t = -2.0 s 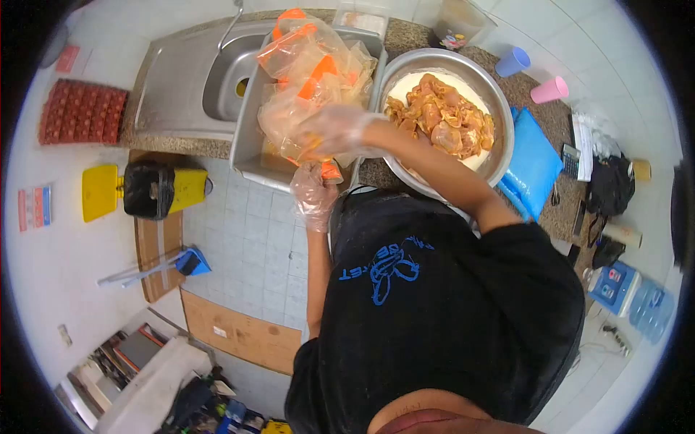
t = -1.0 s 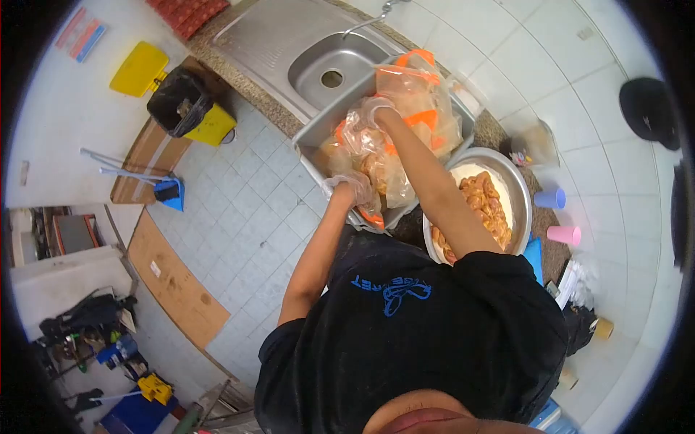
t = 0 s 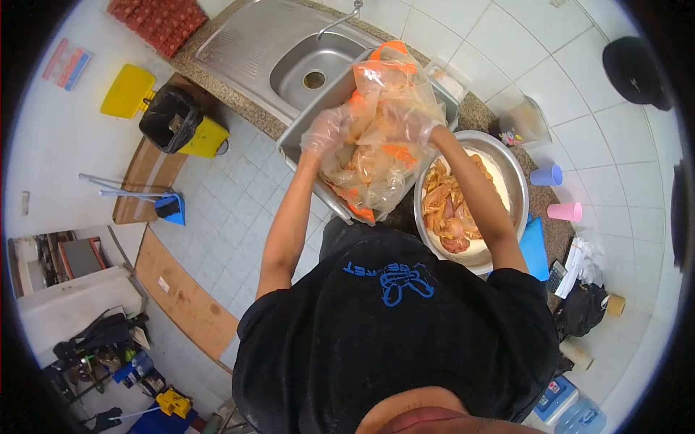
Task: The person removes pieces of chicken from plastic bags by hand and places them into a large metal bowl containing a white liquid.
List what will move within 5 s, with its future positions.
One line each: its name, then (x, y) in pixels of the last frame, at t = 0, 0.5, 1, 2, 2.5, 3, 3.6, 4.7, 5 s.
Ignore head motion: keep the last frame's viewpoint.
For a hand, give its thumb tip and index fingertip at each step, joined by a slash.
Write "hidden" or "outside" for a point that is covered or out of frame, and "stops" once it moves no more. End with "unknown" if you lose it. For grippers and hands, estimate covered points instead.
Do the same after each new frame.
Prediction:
clear plastic bag with orange print: (365, 122) (391, 99) (395, 122) (393, 121) (380, 119) (397, 114) (389, 100) (379, 168) (389, 167)
left hand: (353, 122)/(356, 119) (390, 51)/(386, 47) (390, 97)/(384, 92) (391, 106)/(397, 99) (338, 53)/(362, 65) (375, 51)/(400, 68) (357, 44)/(365, 51) (395, 210)/(389, 191) (395, 206)/(388, 190)
right hand: (381, 120)/(377, 102) (401, 76)/(394, 66) (392, 110)/(398, 96) (394, 95)/(394, 95) (377, 122)/(381, 129) (403, 115)/(400, 122) (406, 111)/(398, 115) (379, 167)/(377, 158) (381, 168)/(375, 158)

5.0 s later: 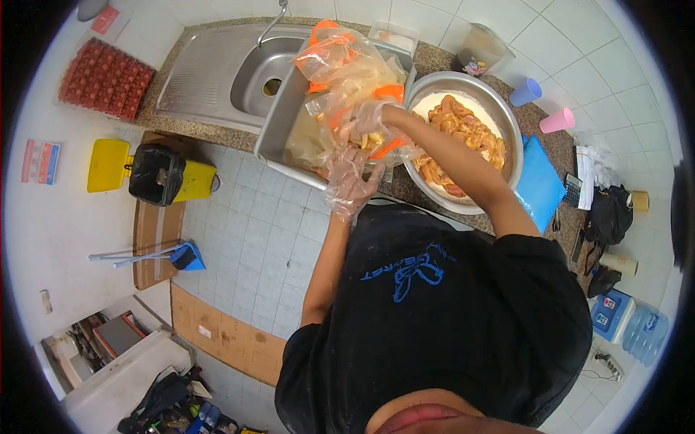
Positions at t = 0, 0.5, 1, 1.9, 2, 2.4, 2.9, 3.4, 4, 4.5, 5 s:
clear plastic bag with orange print: (364, 132) (381, 125) (371, 119) (412, 123) (409, 124) (408, 127) (406, 116) (383, 117) (390, 113) (338, 106) (392, 94)
handful of raw chicken: (369, 139) (378, 111) (472, 155) (491, 157) (491, 157) (491, 157) hidden hidden hidden hidden hidden
handful of raw chicken: hidden hidden (361, 127) (351, 129) (350, 129) (347, 130) (395, 99) (453, 117) (460, 115) hidden hidden
left hand: (382, 167)/(369, 153) (379, 166)/(364, 155) (380, 168)/(366, 156) (375, 169)/(369, 158) (376, 169)/(370, 160) (378, 169)/(369, 162) (377, 168)/(366, 164) (374, 165)/(365, 162) (368, 167)/(360, 162) (293, 131)/(279, 121) (317, 144)/(312, 137)
right hand: (357, 137)/(349, 131) (389, 100)/(373, 81) (464, 130)/(463, 116) (353, 147)/(345, 141) (366, 152)/(358, 147) (369, 154)/(356, 148) (396, 97)/(391, 80) (453, 134)/(451, 124) (333, 153)/(330, 150) (458, 117)/(458, 111) (352, 142)/(341, 124)

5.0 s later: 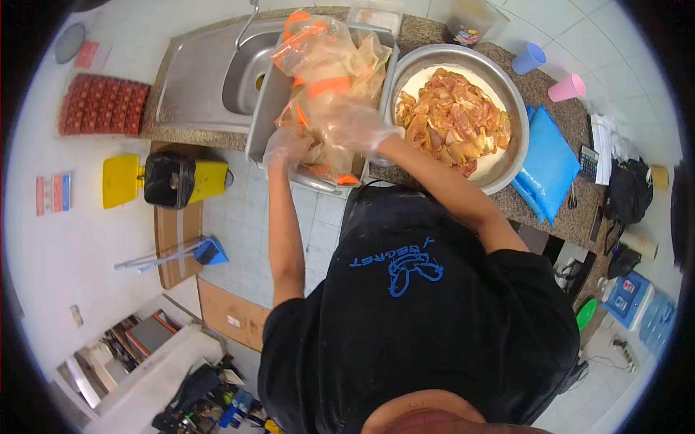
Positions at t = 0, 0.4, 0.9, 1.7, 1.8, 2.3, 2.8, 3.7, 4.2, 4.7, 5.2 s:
clear plastic bag with orange print: (328, 100) (292, 92) (292, 92) (292, 92) (292, 92) hidden hidden hidden hidden hidden hidden
clear plastic bag with orange print: hidden hidden (292, 115) (312, 122) (312, 118) (315, 97) (332, 99) (308, 71) (291, 111) (284, 101) (297, 97)
left hand: (304, 139)/(300, 132) (319, 148)/(308, 117) (305, 136)/(294, 114) (308, 161)/(309, 139) (310, 159)/(311, 136) (314, 141)/(303, 114) (342, 104)/(334, 82) (267, 74)/(283, 65) (279, 84)/(281, 79) (286, 68)/(283, 66) (230, 78)/(250, 68)
right hand: (335, 136)/(322, 118) (319, 130)/(308, 123) (303, 152)/(305, 140) (329, 128)/(317, 120) (329, 129)/(315, 124) (317, 93)/(312, 75) (341, 94)/(336, 81) (301, 102)/(305, 82) (297, 98)/(303, 88) (295, 112)/(314, 112) (323, 90)/(325, 95)

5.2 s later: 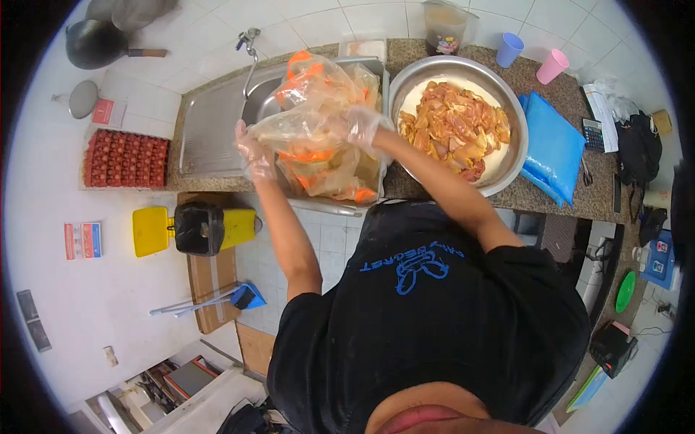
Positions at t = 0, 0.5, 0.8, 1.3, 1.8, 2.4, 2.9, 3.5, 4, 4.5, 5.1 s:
clear plastic bag with orange print: (304, 132) (320, 169) (319, 167) (314, 175) (329, 170) (335, 161) (322, 170) (321, 171) (326, 169) (325, 168) (319, 176)
handful of raw chicken: hidden hidden hidden (306, 164) (328, 139) (436, 101) (410, 102) (410, 102) hidden hidden hidden
handful of raw chicken: hidden hidden hidden hidden hidden (341, 159) (338, 162) (335, 166) (423, 109) (438, 105) (438, 105)
left hand: (243, 123)/(260, 113) (342, 198)/(339, 189) (347, 199)/(341, 187) (351, 197)/(341, 183) (353, 198)/(342, 186) (350, 194)/(344, 183) (350, 198)/(344, 187) stops
right hand: (326, 122)/(329, 127) (356, 172)/(353, 169) (332, 183)/(326, 181) (308, 166)/(301, 164) (325, 120)/(313, 118) (436, 91)/(424, 85) (337, 173)/(325, 171) (339, 167)/(325, 160) (447, 142)/(432, 122) (354, 145)/(348, 145) (342, 170)/(331, 163)

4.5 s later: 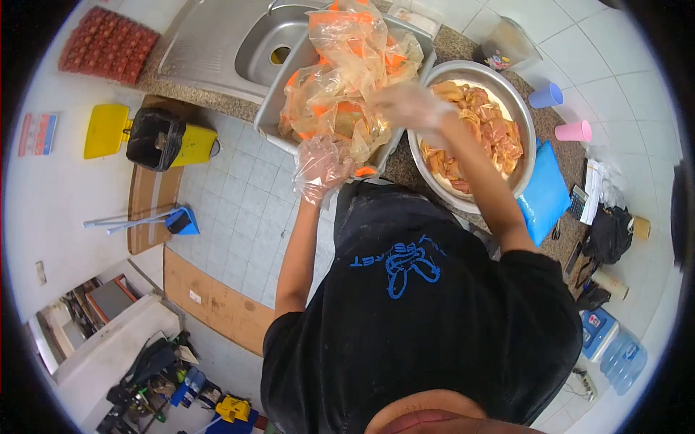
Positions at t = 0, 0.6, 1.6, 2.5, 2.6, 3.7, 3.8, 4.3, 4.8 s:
crumpled clear and orange plastic bags: (347, 35) (347, 35) (354, 40) (366, 54) (364, 51) hidden hidden (384, 72) (384, 72)
clear plastic bag with orange print: (345, 124) (337, 128) (362, 120) (350, 133) (350, 134) (352, 144) stops
clear plastic bag with orange print: hidden hidden (353, 82) (353, 82) (353, 82) (342, 77) (339, 91) (334, 71) (334, 85)
left hand: (348, 159)/(343, 146) (348, 161)/(341, 149) (368, 139)/(355, 119) (347, 122)/(335, 120) (347, 121)/(336, 119) (324, 62)/(310, 60) (330, 67)/(328, 70) (319, 52)/(329, 58) (309, 67)/(320, 66)
right hand: (383, 112)/(374, 108) (343, 127)/(334, 116) (352, 70)/(363, 48) (379, 37)/(386, 41) (376, 36)/(382, 40) (309, 45)/(309, 43) (305, 60)/(305, 58) (331, 87)/(336, 81) (346, 30)/(334, 55)

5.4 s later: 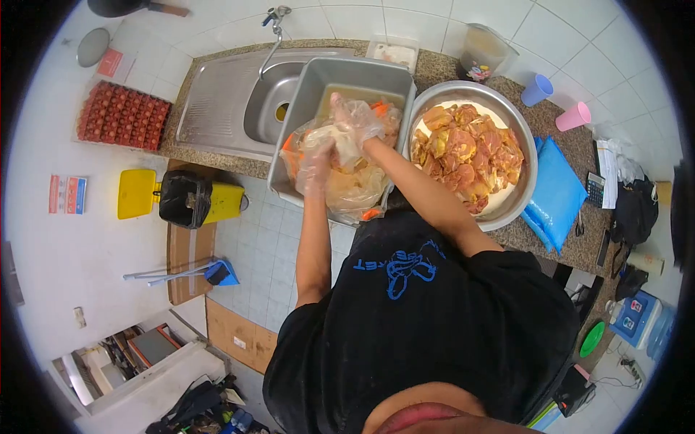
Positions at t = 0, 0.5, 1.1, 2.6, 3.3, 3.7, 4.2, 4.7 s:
clear plastic bag with orange print: (335, 146) (322, 143) (318, 142) (346, 185) (355, 186) (359, 178) (355, 167) (356, 165)
handful of raw chicken: hidden hidden hidden (370, 160) (440, 127) (440, 127) hidden hidden
handful of raw chicken: hidden hidden hidden hidden hidden (356, 165) (426, 141) (451, 153)
left hand: (335, 139)/(335, 133) (266, 107)/(281, 107) (243, 122)/(257, 117) (366, 207)/(353, 193) (376, 209)/(367, 200) (374, 205)/(369, 198) stops
right hand: (333, 94)/(333, 116) (323, 143)/(342, 150) (348, 126)/(368, 138) (342, 160)/(339, 159) (347, 182)/(319, 166) (340, 162)/(338, 152) (457, 138)/(445, 122) (418, 139)/(416, 127)

